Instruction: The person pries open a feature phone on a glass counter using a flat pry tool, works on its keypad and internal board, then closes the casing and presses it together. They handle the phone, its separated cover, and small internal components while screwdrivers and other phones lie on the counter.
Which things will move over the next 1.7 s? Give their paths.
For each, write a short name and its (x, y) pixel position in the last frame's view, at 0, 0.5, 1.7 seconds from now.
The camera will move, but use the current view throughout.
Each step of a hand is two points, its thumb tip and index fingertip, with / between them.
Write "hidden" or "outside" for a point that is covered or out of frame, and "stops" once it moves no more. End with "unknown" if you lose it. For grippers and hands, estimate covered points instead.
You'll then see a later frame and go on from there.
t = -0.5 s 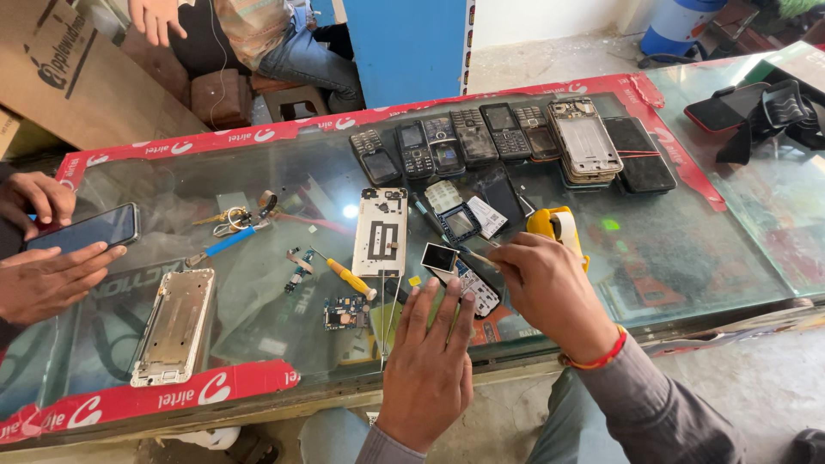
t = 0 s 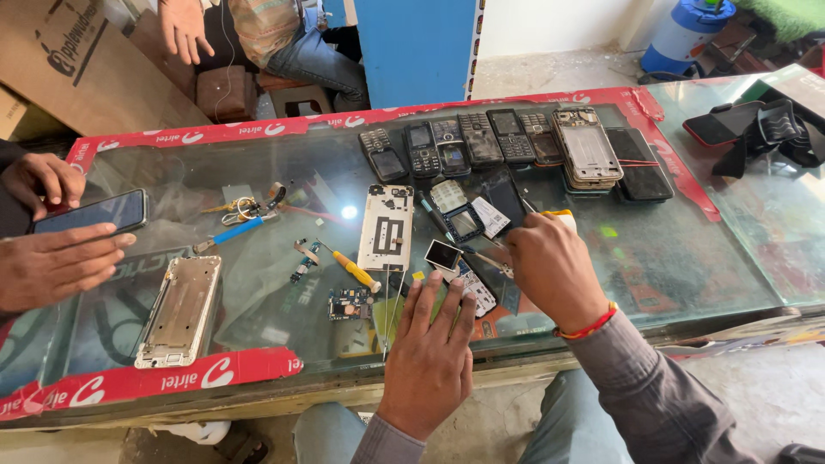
flat metal pry tool: (494, 263) (513, 272) (513, 277)
right hand: (510, 248)/(512, 249) (492, 253)/(523, 249) (494, 257)/(502, 248)

